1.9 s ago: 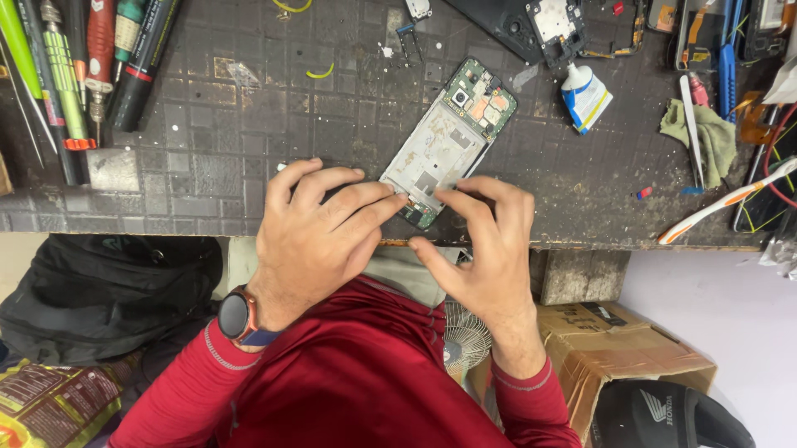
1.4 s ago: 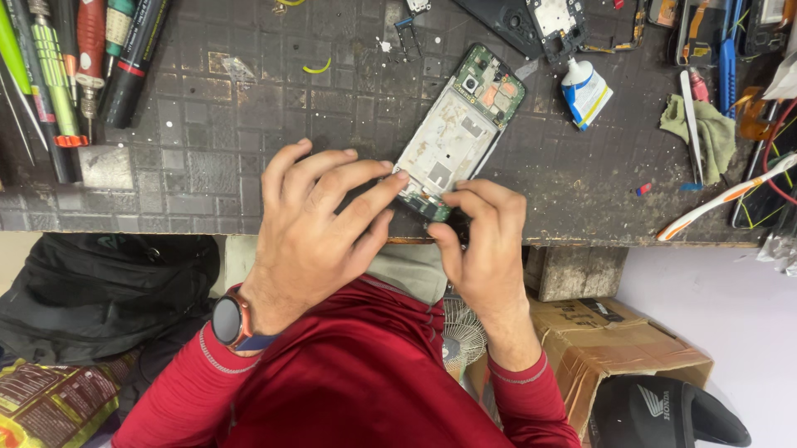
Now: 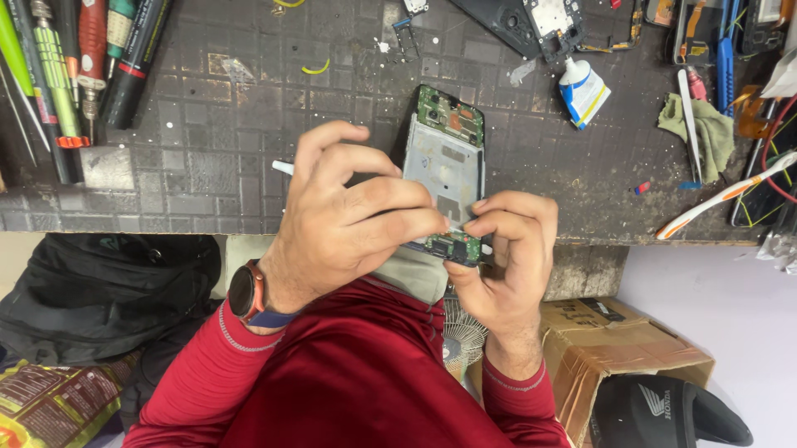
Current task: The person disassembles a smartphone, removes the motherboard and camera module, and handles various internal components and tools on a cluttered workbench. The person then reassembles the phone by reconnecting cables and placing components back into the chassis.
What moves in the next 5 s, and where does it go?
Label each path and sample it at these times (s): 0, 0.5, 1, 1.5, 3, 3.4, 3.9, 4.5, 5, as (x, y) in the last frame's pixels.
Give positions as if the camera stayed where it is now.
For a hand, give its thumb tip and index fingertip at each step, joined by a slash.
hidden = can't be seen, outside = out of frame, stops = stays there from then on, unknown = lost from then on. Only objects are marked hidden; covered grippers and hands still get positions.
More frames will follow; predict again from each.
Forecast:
silver phone chassis: (445, 174) (446, 179) (446, 179) (442, 175) (441, 167) (447, 171) (456, 179) (447, 228) (450, 232)
green motherboard: (450, 116) (449, 120) (451, 120) (449, 116) (486, 103) (498, 113) (514, 128) (448, 170) (455, 169)
left hand: (422, 225)/(437, 220) (408, 215)/(434, 217) (409, 214)/(429, 206) (402, 214)/(416, 209) (392, 232)/(402, 210) (394, 241)/(405, 216) (393, 252)/(407, 235) (365, 252)/(359, 188) (424, 202)/(443, 189)
right hand: (441, 251)/(476, 221) (428, 245)/(469, 227) (429, 245)/(453, 229) (420, 240)/(449, 224) (420, 232)/(428, 240) (410, 240)/(420, 251) (410, 248)/(417, 265) (459, 262)/(492, 268) (502, 196)/(495, 177)

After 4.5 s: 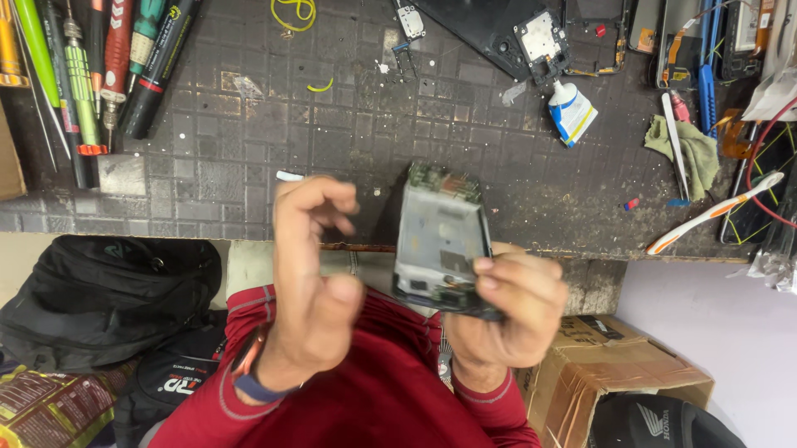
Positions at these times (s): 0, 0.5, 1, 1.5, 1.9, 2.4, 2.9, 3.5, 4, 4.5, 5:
silver phone chassis: (442, 239) (444, 242) (436, 243) (445, 218) (431, 182) (424, 175) (421, 175) (430, 187) stops
green motherboard: (445, 184) (451, 183) (458, 182) (465, 181) (511, 150) (511, 150) (511, 147) (571, 186) (574, 182) stops
left hand: (362, 257)/(359, 198) (419, 213)/(439, 201) (416, 206)/(433, 187) (410, 219)/(404, 174) (359, 204)/(359, 160) (387, 219)/(349, 144) (383, 229)/(350, 145) (376, 235)/(360, 155) (367, 232)/(354, 168) (357, 233)/(359, 227) (365, 255)/(363, 254)
right hand: (453, 272)/(485, 278) (494, 207)/(488, 191) (487, 198)/(474, 188) (444, 255)/(471, 256) (390, 228)/(390, 218) (436, 223)/(464, 200) (486, 171)/(534, 167) (547, 205)/(589, 209) (547, 202)/(588, 204) (556, 208)/(587, 206) (558, 216)/(603, 215)

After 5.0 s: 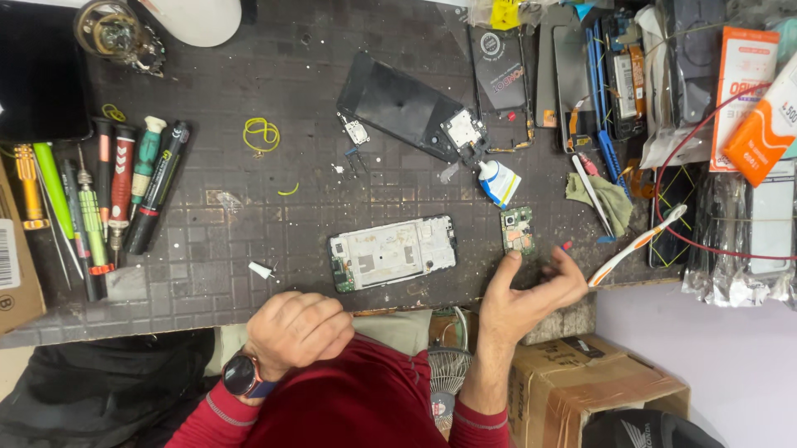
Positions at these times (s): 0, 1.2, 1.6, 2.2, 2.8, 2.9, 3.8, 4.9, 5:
black phone back cover: (401, 105) (401, 105) (401, 105) (401, 105) (409, 72) (417, 65) (389, 69) stops
hollow phone rim frame: (501, 85) (501, 85) (501, 85) (501, 85) hidden hidden (509, 67) (486, 38) (465, 32)
left hand: (347, 313)/(344, 314) (340, 288)/(344, 262) (346, 288)/(342, 260) (338, 287)/(338, 261) (339, 284)/(342, 258) (337, 283)/(341, 258) (335, 284)/(339, 259) (343, 286)/(347, 260) (344, 285)/(348, 260)

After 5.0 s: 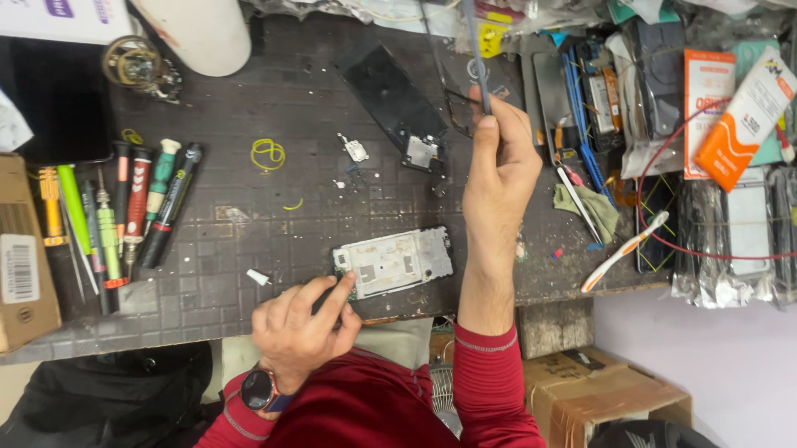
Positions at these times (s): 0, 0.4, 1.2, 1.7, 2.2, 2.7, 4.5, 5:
hollow phone rim frame: (453, 60) (398, 60) (391, 68) (374, 98) stops
bunch of spare phone screens: (554, 97) (554, 97) (554, 97) (554, 97) (561, 74) (653, 66) hidden hidden
right hand: (488, 117)/(480, 92) (451, 117)/(441, 90) (435, 119)/(427, 92) (507, 133)/(547, 97) (553, 128)/(578, 99) (620, 131)/(644, 102) unknown

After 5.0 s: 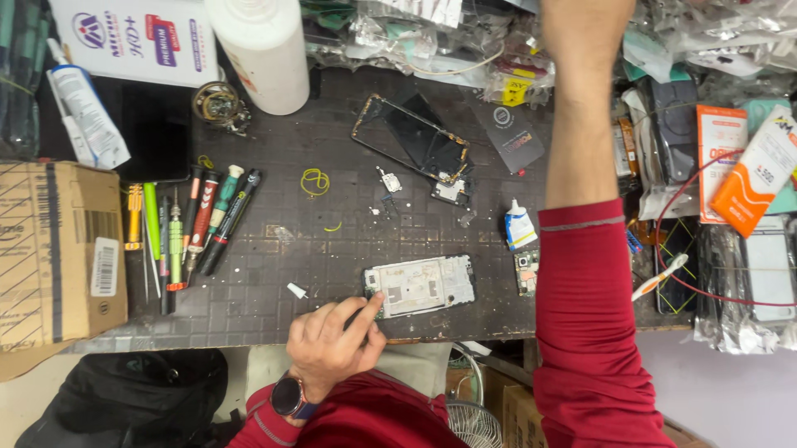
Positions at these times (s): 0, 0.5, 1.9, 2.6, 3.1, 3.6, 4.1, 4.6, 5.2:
green cloth: (616, 250) (616, 250) (653, 254) (604, 188) (599, 196) stops
blue utility knife: hidden (611, 217) (708, 234) (601, 164) (560, 157) stops
orange flex cable: hidden hidden hidden hidden (635, 219) (642, 219) (658, 216) (653, 215) hidden
left hand: (370, 318)/(378, 294) (368, 317)/(374, 294) (358, 315)/(366, 294) (355, 316)/(363, 295) (356, 318)/(364, 296) (359, 317)/(364, 298) stops

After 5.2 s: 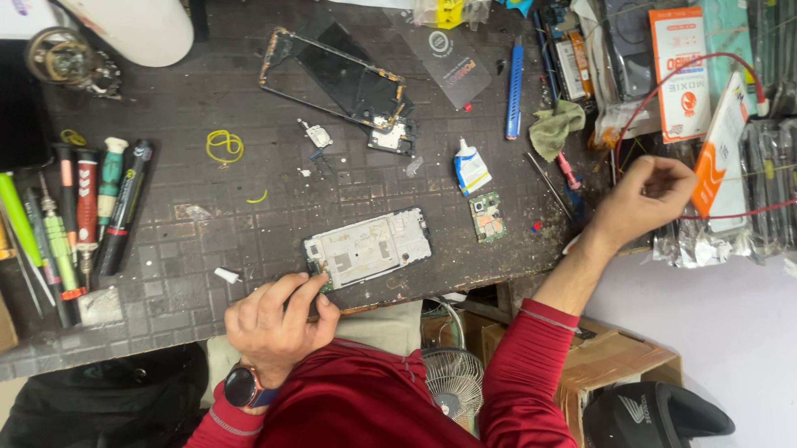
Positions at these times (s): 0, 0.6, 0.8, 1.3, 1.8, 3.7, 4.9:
orange and white battery package: (721, 144) (721, 144) (721, 144) (721, 144) (704, 155) (766, 52) (766, 52)
right hand: (652, 155)/(652, 162) (507, 174)/(505, 166) (362, 202)/(370, 191) (586, 171)/(653, 148) (664, 201)/(714, 185) (737, 122)/outside (639, 136)/(640, 147)

